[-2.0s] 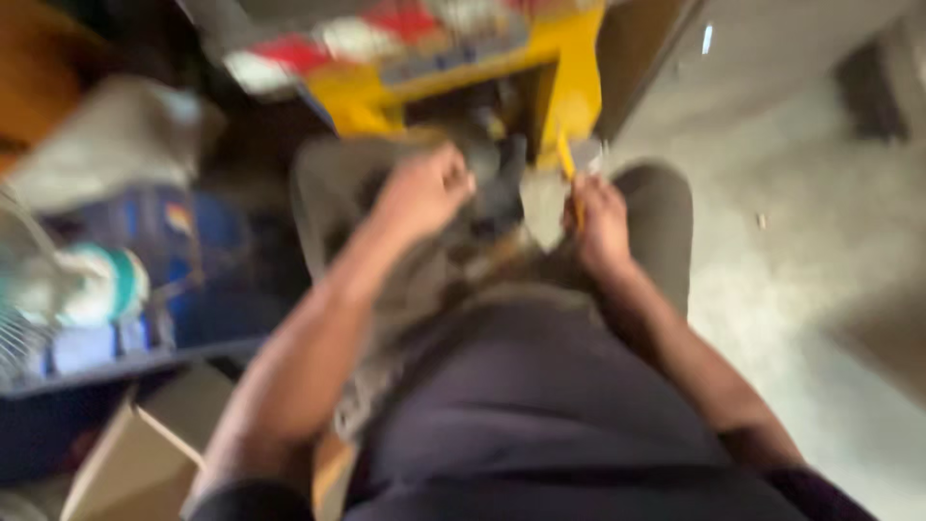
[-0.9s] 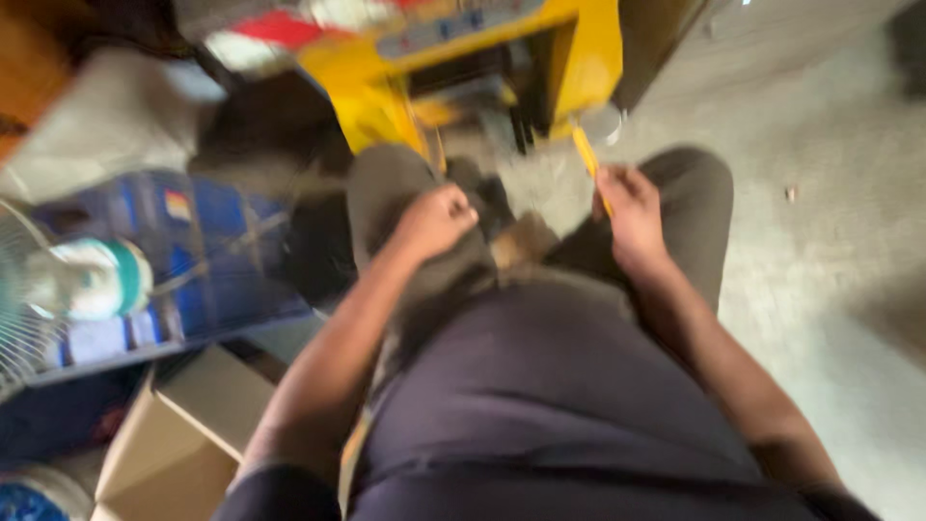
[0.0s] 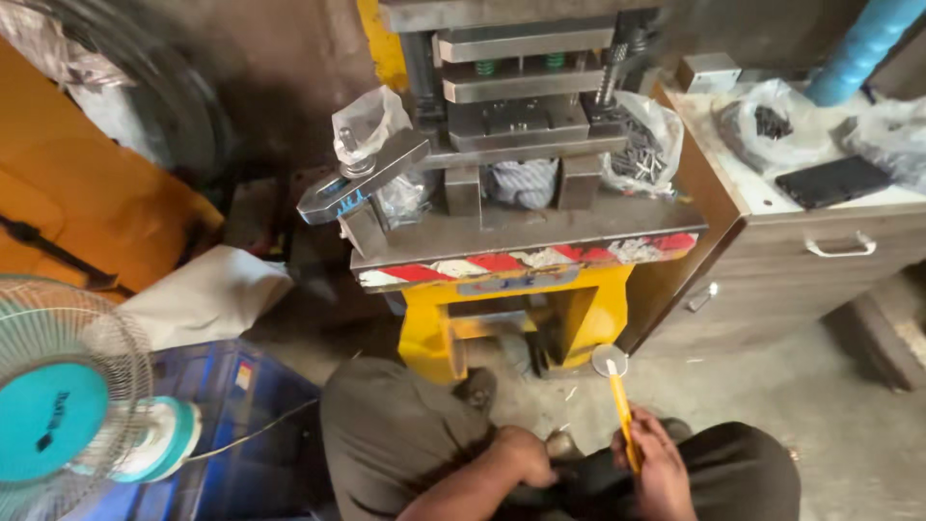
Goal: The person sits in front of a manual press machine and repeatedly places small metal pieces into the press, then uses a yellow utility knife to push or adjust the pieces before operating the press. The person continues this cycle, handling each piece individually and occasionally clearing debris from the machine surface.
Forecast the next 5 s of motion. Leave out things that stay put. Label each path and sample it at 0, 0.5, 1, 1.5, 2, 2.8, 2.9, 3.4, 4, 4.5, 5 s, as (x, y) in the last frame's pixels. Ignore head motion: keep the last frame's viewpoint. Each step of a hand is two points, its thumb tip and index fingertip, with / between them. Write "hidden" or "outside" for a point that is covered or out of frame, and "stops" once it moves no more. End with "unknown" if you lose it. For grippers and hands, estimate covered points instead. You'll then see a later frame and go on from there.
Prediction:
yellow utility knife: (622, 412) (523, 281) (450, 184) (447, 132) (455, 136) (459, 134) (461, 133) (469, 139) (449, 186) (458, 225) (467, 224)
left hand: (575, 477)/(534, 458) (502, 300)/(523, 310) (443, 200)/(434, 191) (450, 135)/(444, 126) (451, 142)/(445, 143) (462, 136)/(457, 130) (463, 135)/(457, 130) (464, 148)/(459, 147) (443, 203)/(436, 198) (459, 237)/(451, 229) (463, 235)/(458, 228)
right hand: (635, 422)/(622, 402) (530, 309)/(529, 276) (572, 208)/(568, 199) (567, 216)/(564, 209) (569, 215)/(566, 208) (569, 214)/(566, 209) (569, 215)/(566, 210) (567, 216)/(565, 209) (572, 213)/(570, 206) (470, 162)/(479, 104) (479, 157)/(477, 130)

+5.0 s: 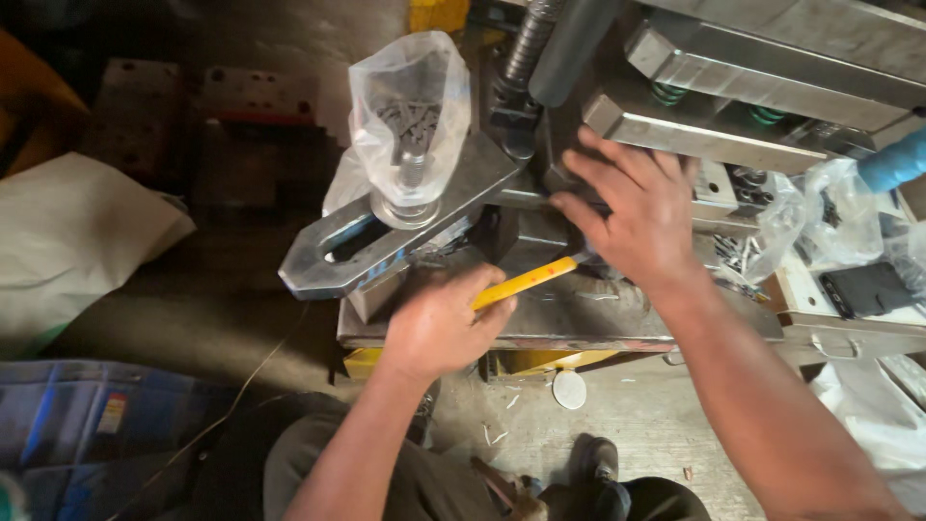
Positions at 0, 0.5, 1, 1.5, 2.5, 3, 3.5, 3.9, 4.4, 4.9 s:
yellow utility knife: (518, 285) (516, 278) (514, 286) (509, 284) stops
small metal strip: hidden hidden hidden hidden hidden hidden hidden (605, 302) (593, 305) (581, 309)
left hand: (512, 303)/(501, 285) (511, 300)/(504, 273) (508, 299)/(497, 285) (504, 299)/(493, 284) (504, 299)/(491, 283) (501, 301)/(490, 283) (499, 301)/(487, 286) (501, 302)/(490, 291) (495, 297)/(482, 289) (499, 300)/(489, 291)
right hand: (564, 198)/(578, 162) (459, 123)/(451, 92) (590, 204)/(624, 158) (573, 200)/(583, 182) (559, 216)/(594, 139) (566, 213)/(609, 110) (591, 219)/(620, 171) (619, 355)/(624, 345) (547, 349)/(591, 302) (580, 352)/(588, 320)

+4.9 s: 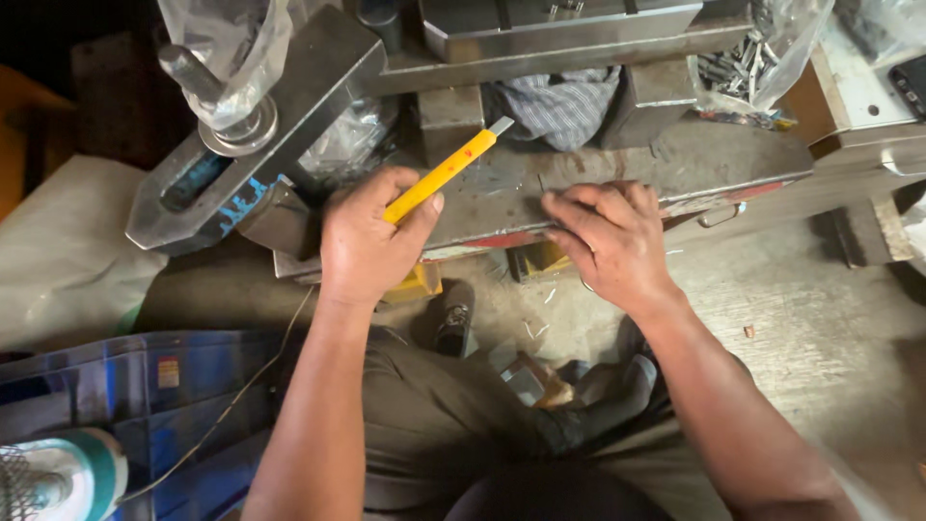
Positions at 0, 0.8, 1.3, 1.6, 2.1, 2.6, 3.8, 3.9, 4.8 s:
yellow utility knife: (437, 178) (443, 175) (448, 168) (449, 169) (448, 166) (453, 165) (449, 179) (434, 179) (558, 4)
small metal strip: (543, 185) (569, 32) hidden hidden hidden hidden hidden hidden hidden
left hand: (435, 198)/(422, 190) (441, 192)/(426, 175) (445, 192)/(430, 176) (446, 189)/(431, 174) (445, 187)/(430, 168) (448, 187)/(434, 167) (444, 203)/(431, 178) (435, 203)/(418, 173) (554, 10)/(540, 7)
right hand: (553, 233)/(551, 196) (587, 99)/(596, 51) (496, 5)/outside outside (494, 14)/outside (511, 27)/outside (510, 80)/outside (504, 95)/outside (592, 204)/(603, 174)

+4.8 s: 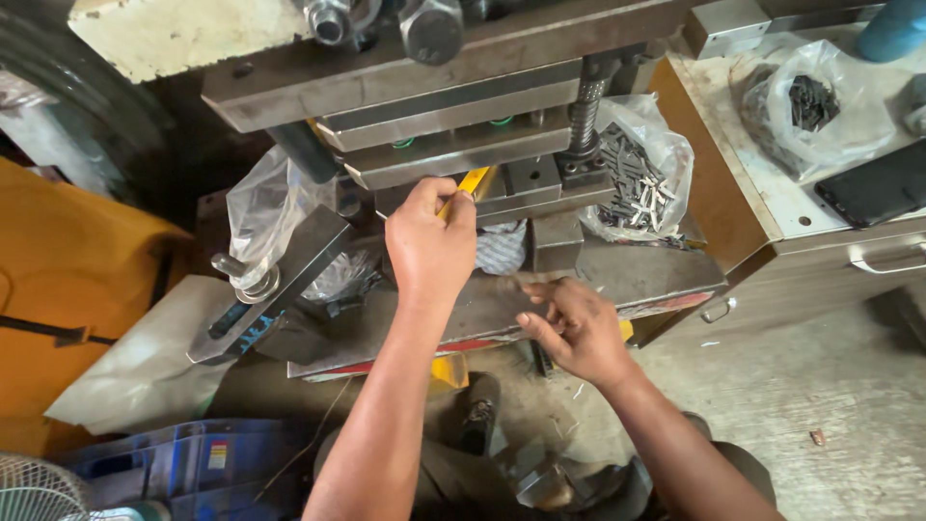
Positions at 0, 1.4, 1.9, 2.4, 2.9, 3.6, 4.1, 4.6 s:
yellow utility knife: (466, 190) (465, 284) (385, 287) (391, 284) (387, 286) (390, 276) (422, 201) (429, 202)
left hand: (462, 194)/(455, 192) (458, 293)/(446, 274) (402, 298)/(395, 290) (396, 307)/(393, 299) (387, 309)/(386, 298) (389, 300)/(384, 289) (409, 208)/(406, 210) (416, 207)/(404, 206)
right hand: (524, 318)/(533, 293) (496, 301)/(510, 264) (497, 243)/(511, 167) (482, 227)/(505, 143) (575, 207)/(565, 200) (625, 254)/(635, 240) (601, 268)/(617, 247) (597, 272)/(610, 252)

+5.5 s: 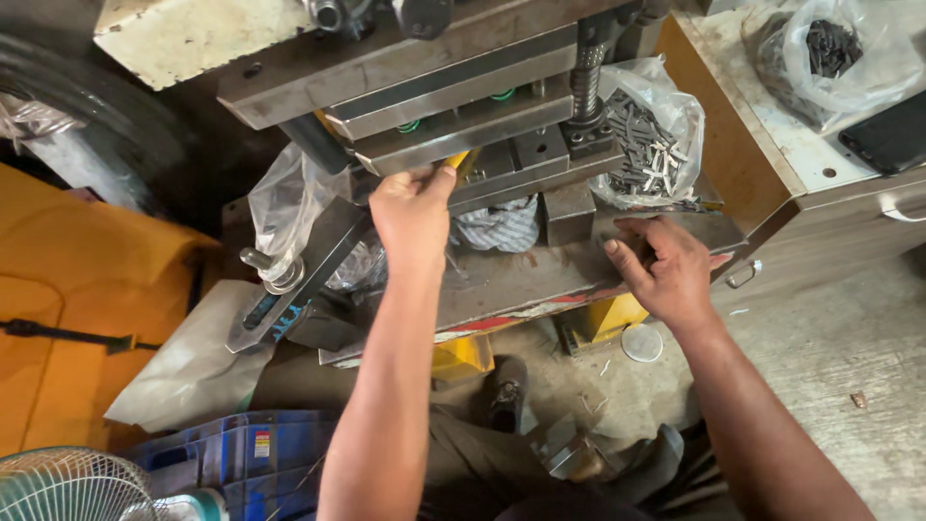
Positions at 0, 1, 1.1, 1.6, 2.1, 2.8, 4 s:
yellow utility knife: (449, 166) (417, 271) stops
left hand: (448, 169)/(440, 169) (419, 287)/(411, 277) (417, 287)/(408, 279) (424, 296)/(415, 281) (422, 294)/(416, 280) (423, 289)/(420, 273) (418, 294)/(410, 276)
right hand: (608, 244)/(621, 225) (498, 213)/(504, 130) (494, 206)/(503, 121) (542, 165)/(533, 158) (530, 186)/(542, 128) (511, 158)/(524, 95) (515, 153)/(530, 89)

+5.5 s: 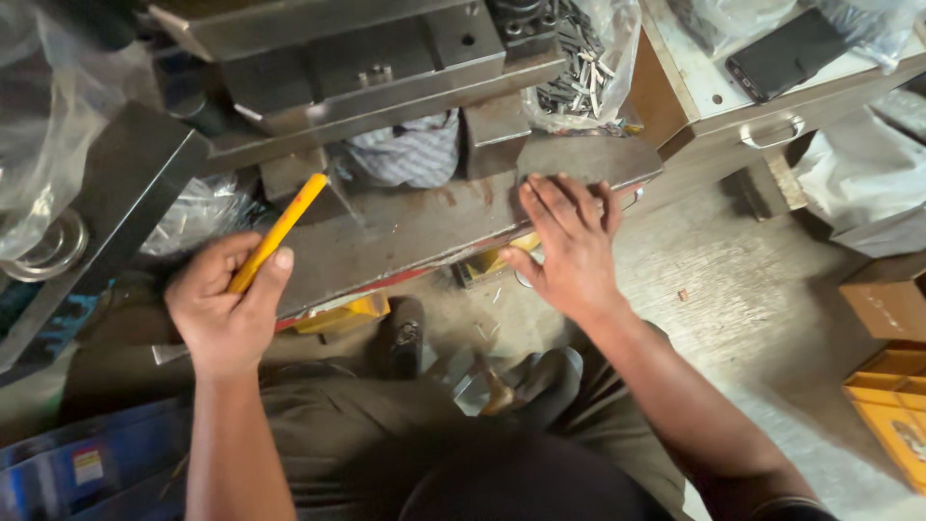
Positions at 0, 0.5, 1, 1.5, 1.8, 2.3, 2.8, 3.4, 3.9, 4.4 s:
yellow utility knife: (278, 234) (285, 226) (300, 218) (296, 226) (304, 223) (310, 212) (305, 214) (293, 218) (303, 216) (302, 222)
small metal strip: hidden hidden hidden (519, 165) (513, 142) hidden hidden hidden hidden hidden
left hand: (281, 253)/(264, 242) (291, 248)/(273, 239) (303, 244)/(279, 232) (299, 247)/(278, 235) (307, 248)/(286, 230) (310, 242)/(293, 215) (306, 243)/(295, 217) (295, 248)/(285, 224) stops
right hand: (501, 251)/(526, 191) (508, 237)/(509, 219) (533, 171)/(535, 161) (540, 169)/(541, 161) (538, 169)/(535, 153) (395, 87)/outside (401, 56)/outside (398, 32)/outside (413, 43)/outside (411, 78)/outside

